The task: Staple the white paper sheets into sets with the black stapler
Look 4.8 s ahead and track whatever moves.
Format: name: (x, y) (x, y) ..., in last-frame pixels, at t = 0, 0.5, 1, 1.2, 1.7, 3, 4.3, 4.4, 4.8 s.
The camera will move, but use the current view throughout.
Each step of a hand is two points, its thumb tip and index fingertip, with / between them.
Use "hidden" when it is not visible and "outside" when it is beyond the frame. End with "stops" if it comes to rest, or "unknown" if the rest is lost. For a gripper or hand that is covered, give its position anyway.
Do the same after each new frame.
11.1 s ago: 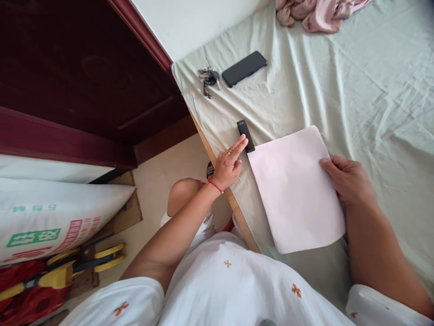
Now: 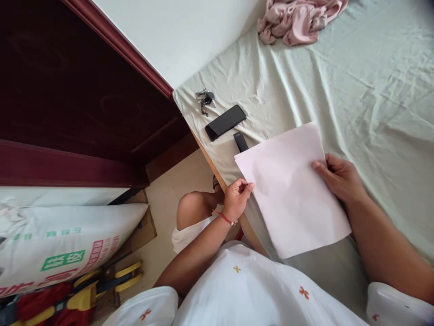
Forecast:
left hand: (256, 182)/(248, 191) (251, 183)/(246, 190) (245, 181)/(239, 190) (243, 180)/(238, 185) (243, 181)/(232, 181) (245, 183)/(242, 188) (248, 186)/(246, 187) (249, 185)/(244, 189) (246, 184)/(238, 180)
right hand: (309, 163)/(313, 169) (311, 164)/(309, 165) (308, 165)/(307, 162) (309, 165)/(306, 164) (310, 166)/(306, 163) stops

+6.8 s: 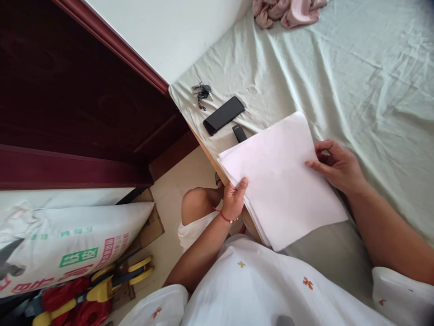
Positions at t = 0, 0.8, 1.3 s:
stack of white paper sheets: (281, 181) (285, 130) (291, 167)
left hand: (246, 177)/(248, 173) (225, 162)/(218, 151) unknown

